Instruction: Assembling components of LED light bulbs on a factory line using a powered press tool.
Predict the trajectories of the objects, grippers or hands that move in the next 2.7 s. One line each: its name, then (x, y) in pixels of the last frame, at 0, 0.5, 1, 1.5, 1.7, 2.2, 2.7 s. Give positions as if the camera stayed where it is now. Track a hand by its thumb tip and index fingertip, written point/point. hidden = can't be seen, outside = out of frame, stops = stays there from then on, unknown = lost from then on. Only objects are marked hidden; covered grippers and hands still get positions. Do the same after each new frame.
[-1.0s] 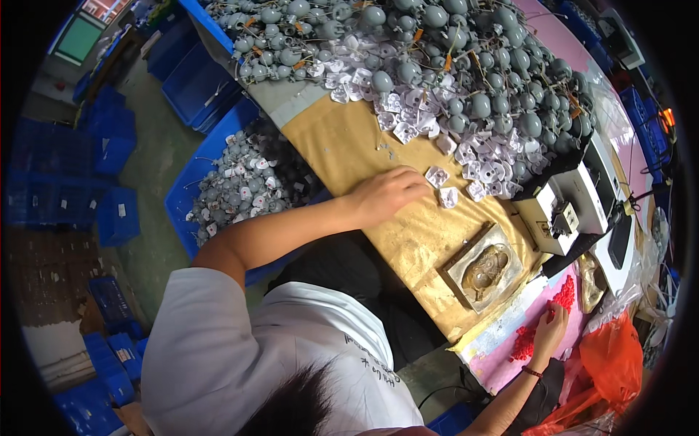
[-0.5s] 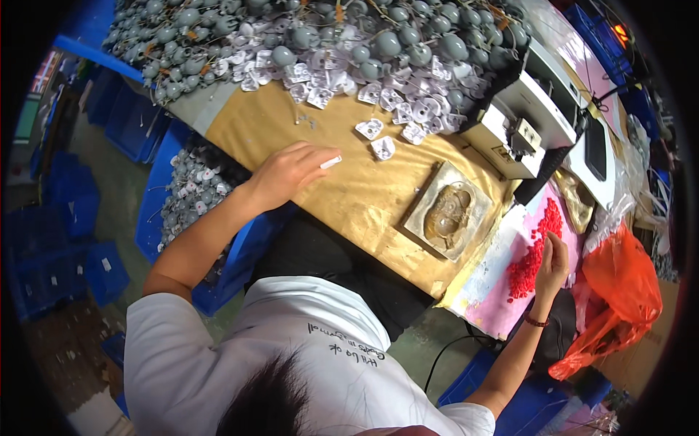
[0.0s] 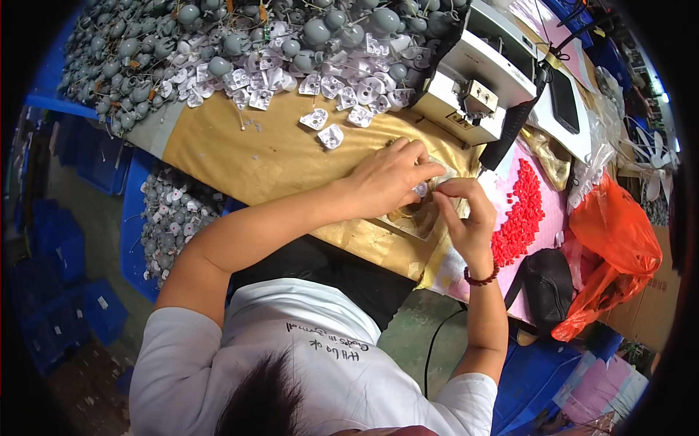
large grey bulb shell: (220, 66) (220, 66) (220, 66) (220, 66) (230, 63) (241, 104) (241, 104)
left hand: (415, 201)/(439, 177) (201, 141)/(194, 137) (129, 122)/(124, 120) (166, 86)/(160, 83) (227, 75)/(221, 71) (142, 139)/(131, 139) (139, 135)/(140, 138)
right hand: (438, 197)/(444, 192) (427, 199)/(425, 182) (446, 197)/(450, 179) (444, 191)/(447, 177) (441, 189)/(444, 176) (424, 185)/(424, 176) (415, 190)/(415, 185)

